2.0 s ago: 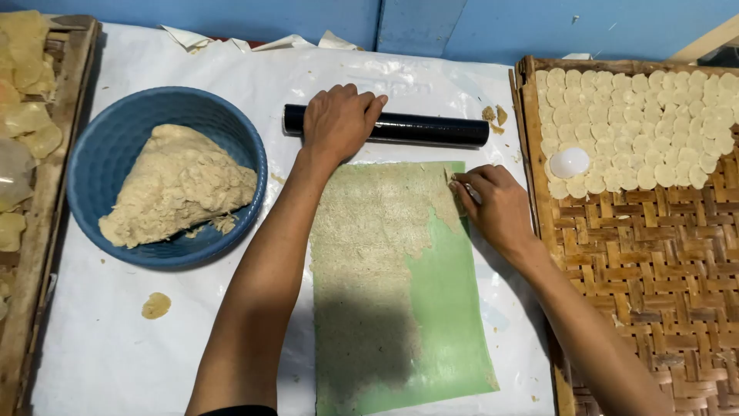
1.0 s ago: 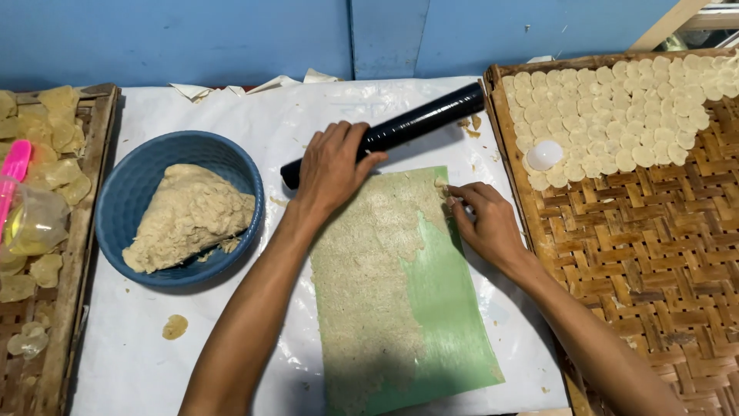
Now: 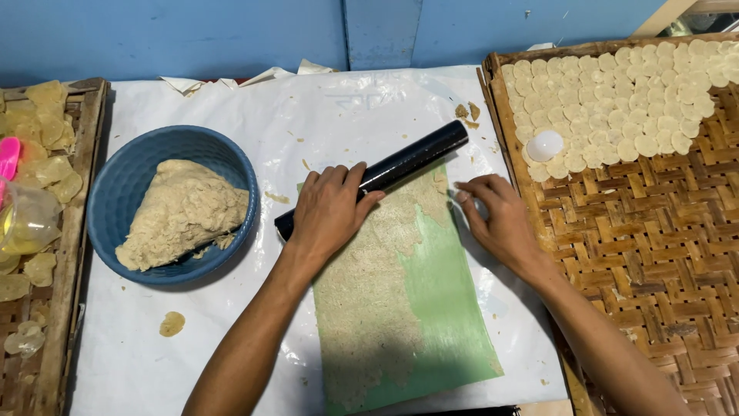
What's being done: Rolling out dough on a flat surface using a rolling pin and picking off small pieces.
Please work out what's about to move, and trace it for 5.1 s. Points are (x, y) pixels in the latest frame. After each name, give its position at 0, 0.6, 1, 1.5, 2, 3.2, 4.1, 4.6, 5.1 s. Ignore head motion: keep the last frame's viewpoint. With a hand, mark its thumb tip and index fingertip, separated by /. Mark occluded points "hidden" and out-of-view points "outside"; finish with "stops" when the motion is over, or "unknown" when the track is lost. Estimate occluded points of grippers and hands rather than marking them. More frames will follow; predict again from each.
black rolling pin: (373, 180) (384, 199) (394, 239) (393, 241) (394, 244) (393, 245) (372, 197) (376, 222) (365, 180)
left hand: (377, 195)/(362, 167) (395, 219)/(398, 181) (401, 253)/(397, 221) (404, 248)/(397, 222) (404, 251)/(398, 224) (401, 253)/(397, 226) (381, 174)/(363, 153) (386, 237)/(384, 200) (372, 193)/(355, 156)
right hand: (462, 195)/(457, 188) (440, 171)/(446, 130) (475, 238)/(491, 194) (455, 178)/(453, 134) (465, 166)/(459, 130) (460, 174)/(437, 142) (427, 151)/(424, 128) (442, 196)/(447, 159) (420, 100)/(430, 73)

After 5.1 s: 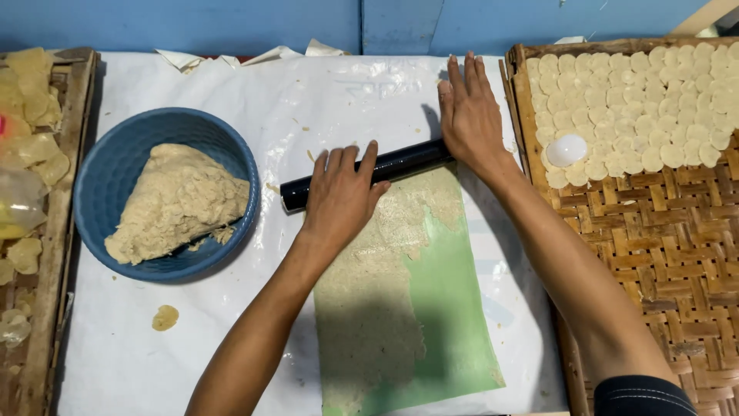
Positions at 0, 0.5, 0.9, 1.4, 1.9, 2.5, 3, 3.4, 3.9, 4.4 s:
black rolling pin: (379, 169) (389, 194) (406, 222) (428, 259) (400, 229) (439, 292) (334, 299) (285, 292) stops
left hand: (385, 183)/(369, 144) (390, 209)/(381, 178) (407, 239)/(376, 202) (418, 283)/(416, 249) (402, 262)/(376, 225) (427, 330)/(424, 282) (340, 358)/(312, 317) (299, 348)/(275, 313) (299, 354)/(276, 321) (301, 348)/(281, 317)
right hand: (442, 87)/(454, 58) (402, 134)/(401, 101) (422, 218)/(420, 172) (508, 262)/(481, 191) (399, 197)/(391, 154) (521, 267)/(497, 229) (449, 161)/(455, 160) (464, 135)/(462, 134) (427, 173)/(424, 157) (421, 173)/(426, 172)

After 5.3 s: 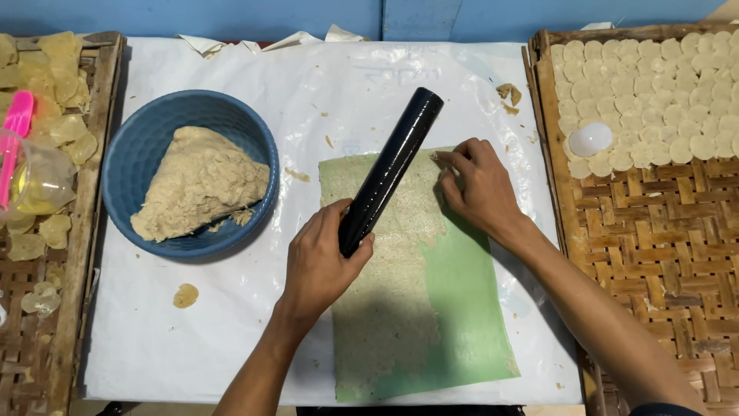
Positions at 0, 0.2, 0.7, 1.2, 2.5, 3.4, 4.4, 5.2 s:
black rolling pin: (383, 180) (397, 182) (387, 190) (416, 217) (366, 122) (341, 108) (339, 100) (358, 92)
left hand: (369, 237)/(349, 203) (375, 228)/(363, 196) (371, 213)/(375, 179) (399, 270)/(394, 230) (325, 200)/(324, 209) (323, 195)/(327, 211) (317, 195)/(322, 216) (337, 200)/(331, 218)
right hand: (445, 169)/(440, 160) (456, 172)/(448, 161) (418, 141)/(413, 109) (467, 219)/(466, 171) (260, 188)/(239, 156) (246, 205)/(228, 179) (238, 195)/(223, 179) (257, 172)/(247, 155)

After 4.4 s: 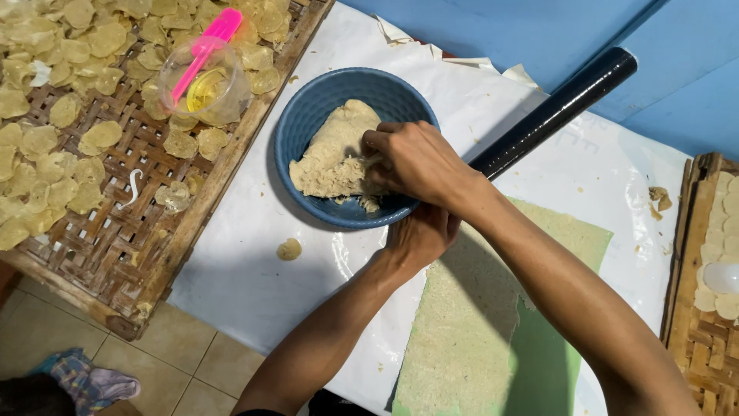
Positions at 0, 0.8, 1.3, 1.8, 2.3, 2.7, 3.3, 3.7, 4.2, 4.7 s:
black rolling pin: (525, 135) (530, 134) (522, 146) (521, 147) (524, 147) (525, 147) (525, 148) (547, 165) (569, 267) (529, 260)
small lump of dough: hidden (411, 154) (586, 202) (612, 269) (609, 277) (605, 277) (612, 276) (610, 283) (637, 295) (637, 295)
left hand: (452, 205)/(446, 226) (454, 217)/(440, 230) (466, 211)/(455, 182) (473, 207)/(453, 181) (472, 209)/(453, 183) (472, 210)/(452, 185) (471, 212)/(453, 187) (479, 224)/(464, 199) (506, 273)/(516, 240) (490, 260)/(507, 233)
right hand: (377, 172)/(373, 152) (417, 161)/(417, 143) (550, 214)/(547, 194) (583, 281)/(587, 261) (580, 291)/(576, 275) (579, 283)/(593, 275) (585, 291)/(583, 281) (577, 291)/(578, 283) (614, 312)/(614, 292) (588, 238)/(598, 211)

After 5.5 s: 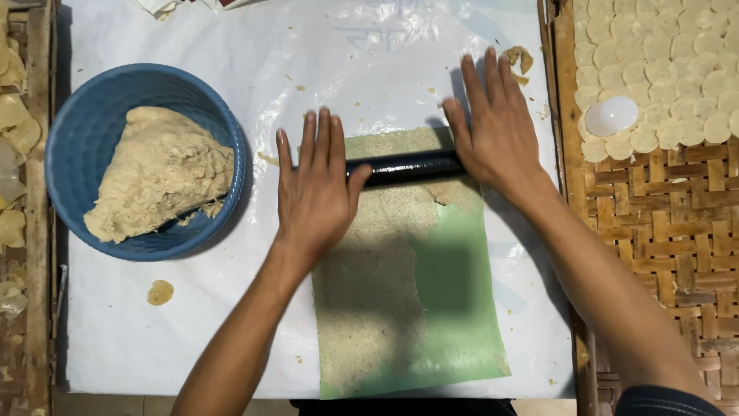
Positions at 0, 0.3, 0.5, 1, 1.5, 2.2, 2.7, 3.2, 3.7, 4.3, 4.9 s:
black rolling pin: (401, 169) (403, 150) (400, 157) (402, 185) (406, 184) (413, 227) (404, 181) (405, 179) (415, 220) (400, 163) (416, 194)
left hand: (366, 162)/(332, 118) (370, 110)/(331, 69) (388, 104)/(355, 64) (402, 186)/(377, 138) (398, 197)/(403, 160) (400, 234)/(402, 204) (402, 194)/(393, 157) (405, 193)/(379, 143) (412, 241)/(396, 195) (412, 167)/(383, 120) (417, 209)/(383, 158)
right hand: (447, 102)/(470, 57) (461, 38)/(466, 16) (452, 64)/(462, 41) (455, 146)/(475, 99) (461, 114)/(481, 77) (479, 219)/(497, 160) (451, 122)/(476, 87) (456, 133)/(481, 83) (487, 216)/(518, 166) (447, 102)/(474, 54) (467, 187)/(473, 141)

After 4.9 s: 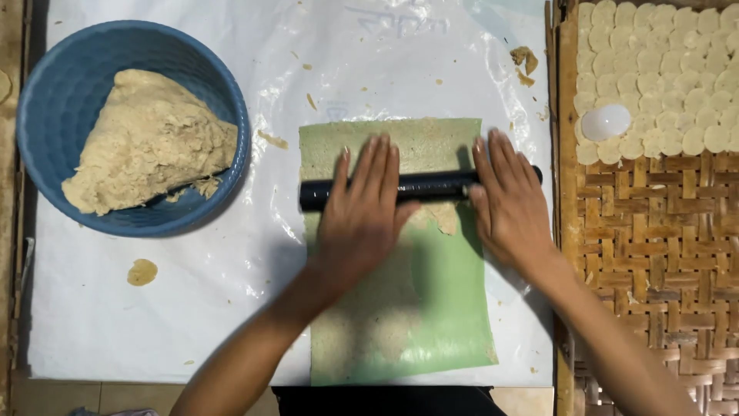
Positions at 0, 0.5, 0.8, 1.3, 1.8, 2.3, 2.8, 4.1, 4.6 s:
black rolling pin: (420, 187) (406, 166) (403, 154) (397, 169) (403, 145) (414, 193) (406, 187) (417, 211) (415, 228)
left hand: (422, 203)/(391, 148) (421, 165)/(396, 111) (417, 132)/(383, 85) (411, 171)/(385, 120) (419, 125)/(383, 79) (414, 223)/(396, 172) (422, 187)/(395, 138) (430, 179)/(403, 119) (433, 219)/(397, 162)
right hand: (472, 184)/(480, 138) (449, 93)/(472, 57) (451, 70)/(468, 44) (439, 117)/(463, 81) (449, 85)/(475, 46) (453, 200)/(468, 149) (449, 164)/(466, 118) (479, 164)/(493, 113) (460, 201)/(478, 150)

